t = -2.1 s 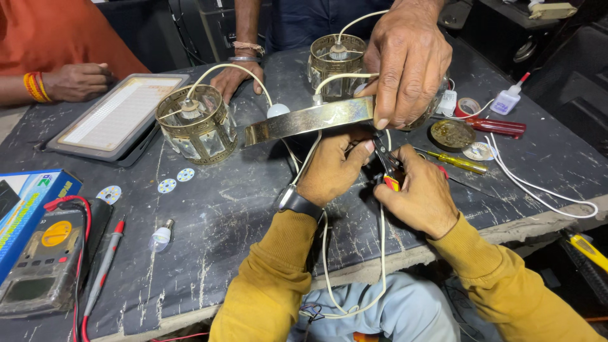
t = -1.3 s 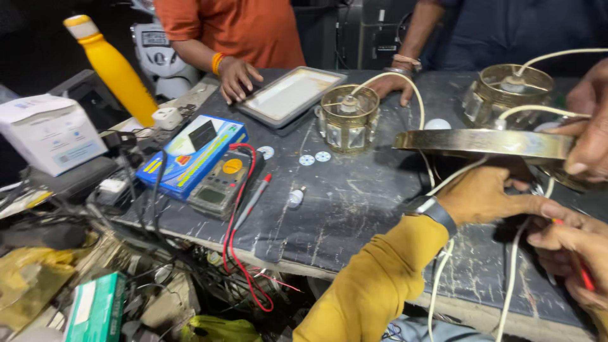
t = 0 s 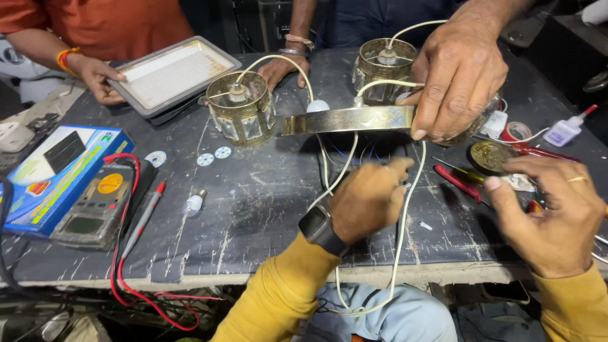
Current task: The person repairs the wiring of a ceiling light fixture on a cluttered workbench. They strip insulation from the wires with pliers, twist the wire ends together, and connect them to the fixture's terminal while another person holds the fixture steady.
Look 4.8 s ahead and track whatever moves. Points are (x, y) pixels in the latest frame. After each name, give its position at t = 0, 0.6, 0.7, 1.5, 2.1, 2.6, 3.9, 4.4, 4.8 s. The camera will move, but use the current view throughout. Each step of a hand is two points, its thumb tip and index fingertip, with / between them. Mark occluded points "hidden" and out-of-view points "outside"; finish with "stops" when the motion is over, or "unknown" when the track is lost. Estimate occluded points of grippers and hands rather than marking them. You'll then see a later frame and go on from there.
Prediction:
thin blue fixture wires: (372, 150) (372, 150) (374, 162) (380, 160) (368, 160) (361, 160) (380, 154) stops
left hand: (405, 180)/(411, 163) (356, 212)/(369, 193) (344, 200)/(355, 181) (365, 166)/(370, 158) (357, 163)/(369, 142) (345, 148)/(347, 146) (385, 144)/(379, 151) (383, 152)/(389, 141) (384, 152)/(388, 141)
right hand: (494, 181)/(512, 173) (412, 175)/(403, 161) (407, 180)/(397, 165) (417, 171)/(415, 166) (411, 165)/(416, 163) (404, 170)/(403, 170) (398, 151)/(400, 142) (398, 154)/(395, 157) (397, 155)/(394, 152)

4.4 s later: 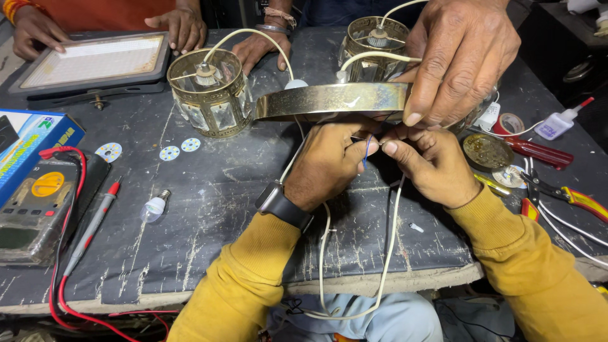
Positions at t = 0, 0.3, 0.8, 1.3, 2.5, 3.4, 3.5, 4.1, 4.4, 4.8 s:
thin blue fixture wires: (367, 150) (369, 147) (375, 139) (381, 131) (381, 129) (369, 138) (372, 138) (363, 141) (367, 138) (368, 141)
left hand: (372, 144)/(379, 132) (373, 145)/(377, 131) (378, 147)/(374, 131) (382, 146)/(374, 123) (369, 142)/(370, 137) (359, 150)/(359, 147) (356, 145)/(355, 142) stops

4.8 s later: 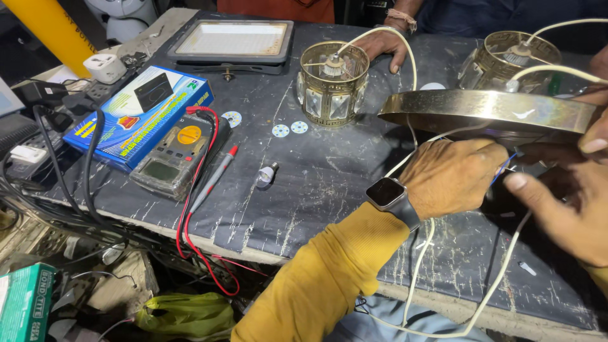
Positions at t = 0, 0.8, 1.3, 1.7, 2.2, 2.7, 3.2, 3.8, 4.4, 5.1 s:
thin blue fixture wires: (504, 166) (502, 171) (496, 175) (500, 170) (499, 170) (491, 173) (476, 173) (482, 172) (480, 168) (483, 166)
left hand: (492, 169)/(492, 166) (497, 169)/(490, 167) (489, 175)/(490, 171) (497, 169)/(487, 169) (499, 170)/(487, 168) (503, 167)/(490, 166) (492, 148)/(484, 155) (502, 164)/(488, 163) (494, 155)/(492, 152) (497, 152)/(497, 139)
right hand: (512, 182)/(520, 162) (521, 185)/(528, 167) (506, 182)/(508, 182) (517, 185)/(528, 171) (506, 176)/(519, 174) (520, 160)/(516, 165) (484, 189)/(463, 188) (465, 185)/(452, 192) (464, 183)/(453, 188) (479, 191)/(467, 193)

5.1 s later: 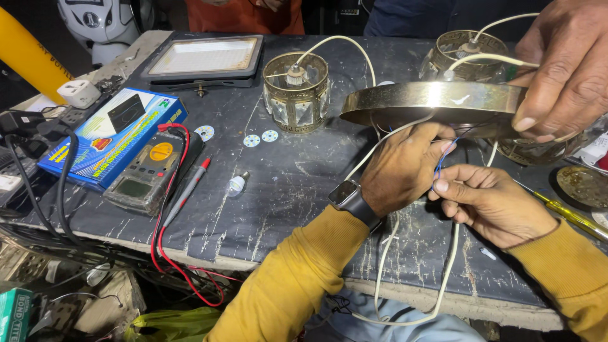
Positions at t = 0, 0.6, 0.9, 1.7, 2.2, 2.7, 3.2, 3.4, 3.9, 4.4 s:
thin blue fixture wires: (442, 160) (437, 164) (460, 155) (455, 161) (453, 161) (457, 163) (456, 172) (461, 165) (464, 168) (465, 168)
left hand: (448, 146)/(448, 133) (445, 152)/(446, 127) (459, 195)/(472, 181) (448, 169)/(455, 163) (452, 170)/(450, 164) (442, 174)/(460, 158) (441, 179)/(454, 169) (447, 170)/(456, 161) (455, 170)/(458, 162) (456, 167)/(456, 161)
right hand: (444, 184)/(435, 186) (457, 174)/(448, 171) (462, 175)/(452, 173) (463, 171)/(456, 168) (459, 171)/(450, 165) (462, 169)/(456, 159) (462, 170)/(458, 176) (477, 175)/(485, 168) (472, 175)/(482, 161) (482, 164)/(497, 148)

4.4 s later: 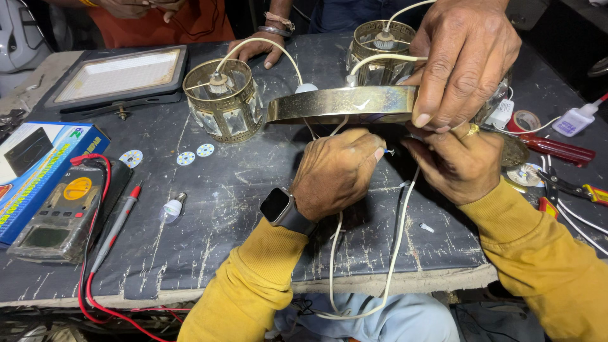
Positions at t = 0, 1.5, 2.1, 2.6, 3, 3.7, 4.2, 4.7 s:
left hand: (380, 151)/(381, 146) (373, 147)/(376, 140) stops
right hand: (405, 144)/(412, 127) (392, 144)/(387, 148) (412, 154)/(406, 149) (396, 151)/(391, 141) (396, 150)/(397, 137) (392, 154)/(393, 140) (388, 142)/(386, 151) (399, 151)/(392, 140)

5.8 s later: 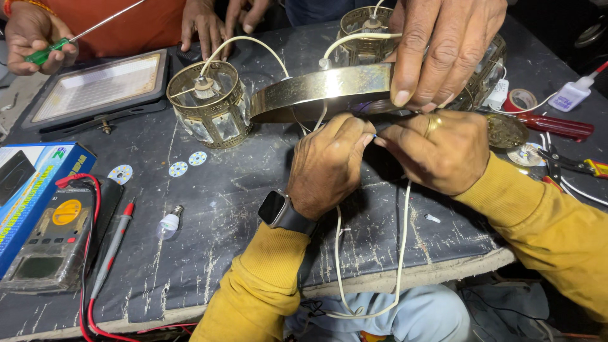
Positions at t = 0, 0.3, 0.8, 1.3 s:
left hand: (369, 136)/(367, 132) (370, 138)/(366, 135) (372, 135)/(365, 133) (367, 149)/(375, 136)
right hand: (388, 142)/(384, 130) (382, 141)/(382, 138) (387, 143)/(388, 131) (386, 139)/(388, 153)

